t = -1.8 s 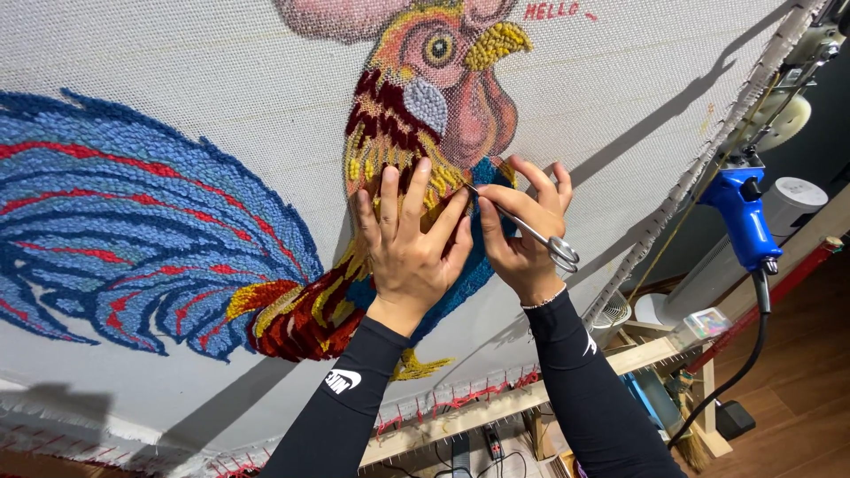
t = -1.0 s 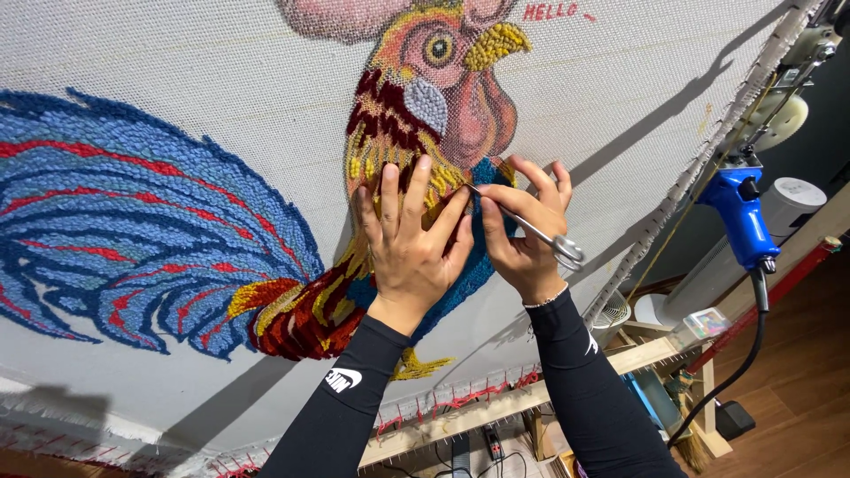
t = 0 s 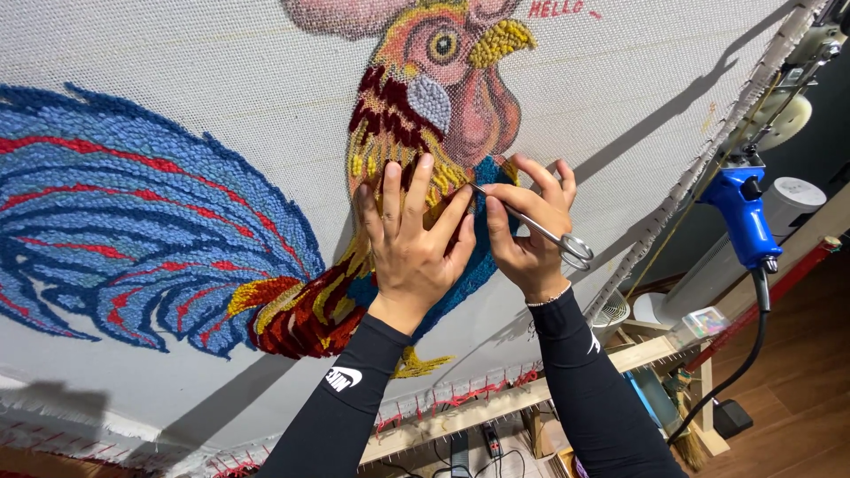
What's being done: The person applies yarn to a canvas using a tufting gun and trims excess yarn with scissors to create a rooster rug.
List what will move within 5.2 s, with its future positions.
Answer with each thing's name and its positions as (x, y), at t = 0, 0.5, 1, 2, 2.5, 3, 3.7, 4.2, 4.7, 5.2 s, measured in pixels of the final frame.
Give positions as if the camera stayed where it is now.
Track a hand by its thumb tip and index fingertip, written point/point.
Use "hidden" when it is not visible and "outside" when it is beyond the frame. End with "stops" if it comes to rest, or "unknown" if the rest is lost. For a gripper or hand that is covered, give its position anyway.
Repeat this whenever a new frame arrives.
small metal scissors: (538, 230) (541, 228) (539, 228) (530, 227) (533, 227) (537, 228) (532, 226) (542, 226) (529, 239) (518, 235)
left hand: (469, 218)/(466, 188) (468, 221)/(466, 190) (467, 219)/(462, 186) (466, 220)/(462, 188) (466, 220)/(461, 189) (466, 221)/(461, 190) (465, 222)/(465, 188) (466, 222)/(466, 190) (450, 228)/(447, 192) (441, 231)/(428, 192)
right hand: (492, 198)/(490, 189) (490, 196)/(488, 189) (489, 195)/(487, 187) (482, 195)/(480, 185) (485, 195)/(485, 186) (487, 196)/(486, 187) (485, 194)/(483, 186) (491, 195)/(487, 189) (483, 206)/(481, 200) (466, 203)/(466, 197)

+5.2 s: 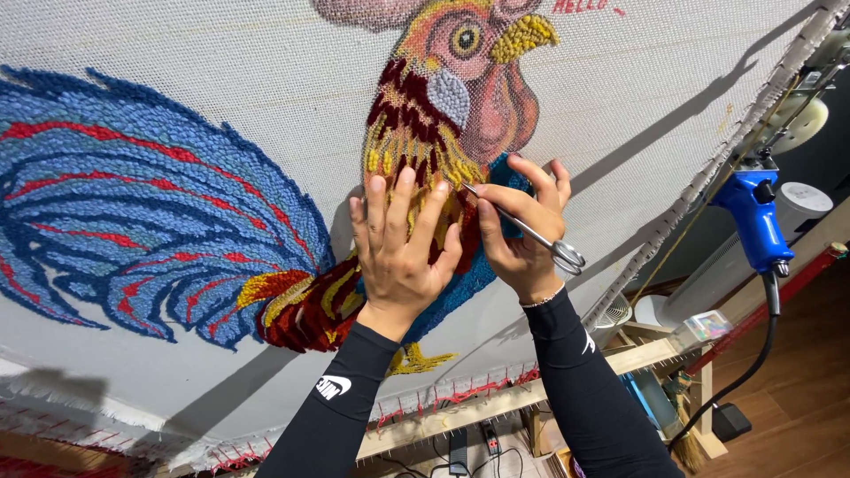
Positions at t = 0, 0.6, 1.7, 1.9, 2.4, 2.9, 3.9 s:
left hand: (453, 227)/(443, 187) (440, 226)/(417, 184) (468, 231)/(466, 191) stops

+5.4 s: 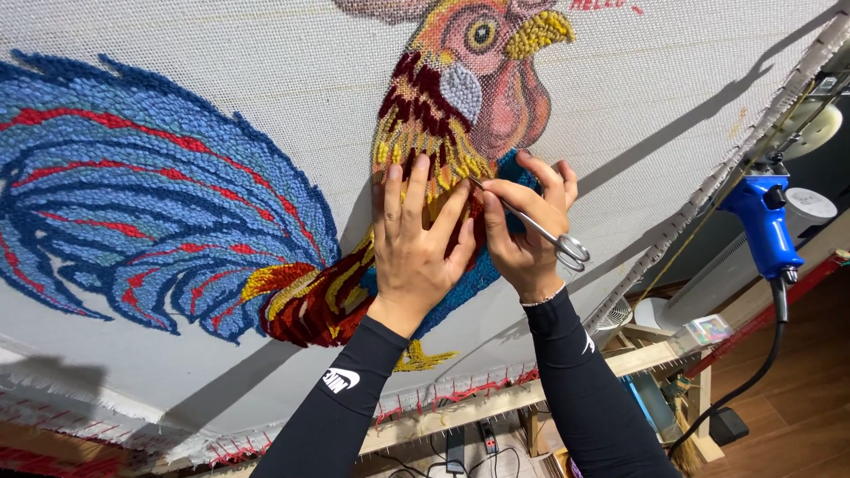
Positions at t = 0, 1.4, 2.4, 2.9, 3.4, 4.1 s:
small metal scissors: (537, 228) (542, 232) (570, 253) (599, 257) (573, 267) (544, 287)
left hand: (470, 221)/(466, 184) (468, 222)/(465, 183) (414, 233)/(367, 190) (412, 240)/(390, 195) (411, 242)/(401, 200) (295, 269)/(290, 246)
right hand: (485, 194)/(487, 187) (491, 196)/(492, 186) (522, 225)/(512, 226) (555, 232)/(537, 231) (539, 241)/(533, 237) (508, 264)/(519, 256)

